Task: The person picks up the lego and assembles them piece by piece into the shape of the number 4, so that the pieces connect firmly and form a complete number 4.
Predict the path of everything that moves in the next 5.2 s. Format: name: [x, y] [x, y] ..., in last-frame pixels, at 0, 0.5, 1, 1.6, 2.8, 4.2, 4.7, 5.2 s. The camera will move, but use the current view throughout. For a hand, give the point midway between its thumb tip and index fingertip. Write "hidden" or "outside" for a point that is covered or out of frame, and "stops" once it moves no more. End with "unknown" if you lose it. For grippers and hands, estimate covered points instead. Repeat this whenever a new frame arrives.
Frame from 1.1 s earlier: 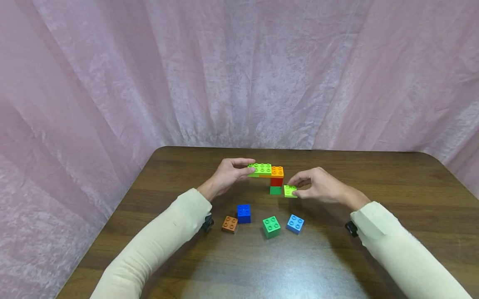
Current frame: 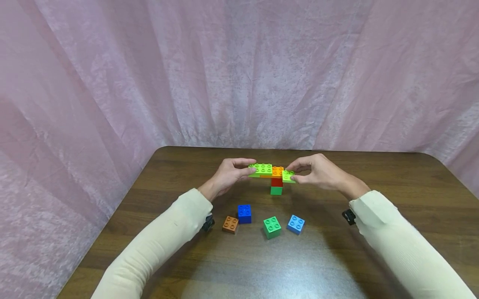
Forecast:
small lime green square brick: [289, 176] [286, 170] [282, 169] stops
left hand: [253, 166] [254, 166] [254, 166] [255, 166] [254, 166] [243, 190] [244, 200] [245, 208]
right hand: [287, 175] [284, 169] [281, 168] [277, 168] stops

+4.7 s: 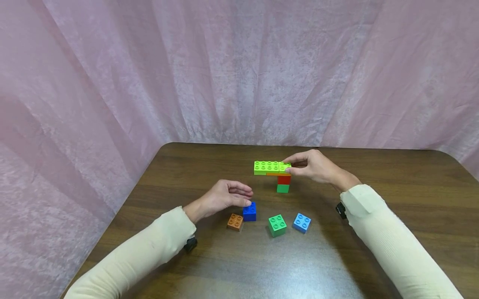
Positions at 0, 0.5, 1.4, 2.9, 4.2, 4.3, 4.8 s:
dark blue square brick: [249, 212] [250, 211] [250, 196] [258, 159] stops
left hand: [249, 198] [250, 206] [251, 195] [257, 155] stops

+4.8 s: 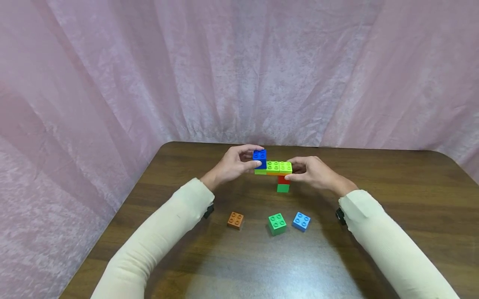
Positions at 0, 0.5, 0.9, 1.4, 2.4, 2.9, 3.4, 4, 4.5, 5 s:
green square brick: [277, 223] [277, 223] [277, 223] [277, 223] [276, 223] [277, 220] [284, 189] [290, 164] [290, 160] [287, 160]
right hand: [283, 172] [282, 172] [282, 172] [286, 192] [274, 222] [274, 219] [282, 187] [288, 163] [288, 157] [286, 158]

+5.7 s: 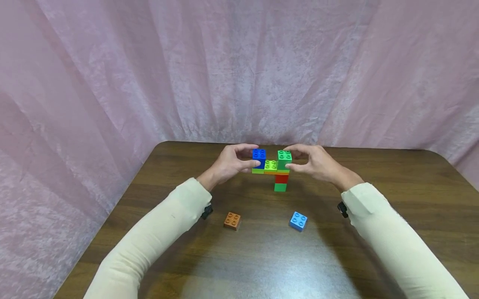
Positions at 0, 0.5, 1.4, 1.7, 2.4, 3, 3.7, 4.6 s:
brown square brick: [232, 220] [232, 220] [232, 220] [232, 220] [233, 221] [234, 221] [241, 202] [248, 179]
left hand: [257, 155] [246, 163] [240, 196] [240, 206] [234, 218] [231, 222] [239, 203] [245, 181]

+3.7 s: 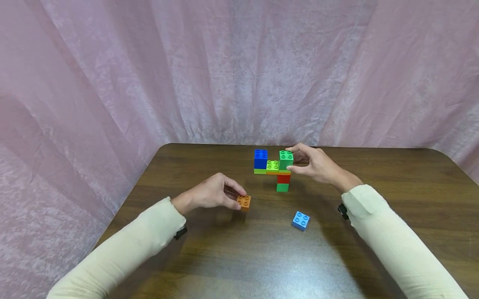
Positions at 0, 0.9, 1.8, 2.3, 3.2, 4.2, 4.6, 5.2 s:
brown square brick: [243, 202] [249, 179] [253, 157] [257, 151] [260, 150] stops
left hand: [241, 202] [247, 181] [251, 159] [255, 152] [258, 154] stops
right hand: [284, 161] [284, 161] [284, 160] [283, 161] [283, 161] [283, 160] [292, 160] [299, 186]

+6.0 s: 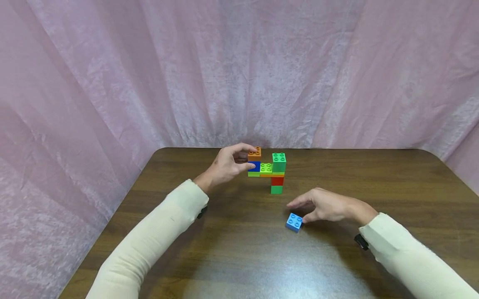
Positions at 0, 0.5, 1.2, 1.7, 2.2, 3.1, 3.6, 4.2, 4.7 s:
light blue square brick: [294, 222] [292, 221] [289, 210] [290, 197] [291, 180] [284, 155] [281, 154] stops
right hand: [292, 214] [290, 221] [288, 210] [288, 199] [291, 182] [285, 157] [281, 155] stops

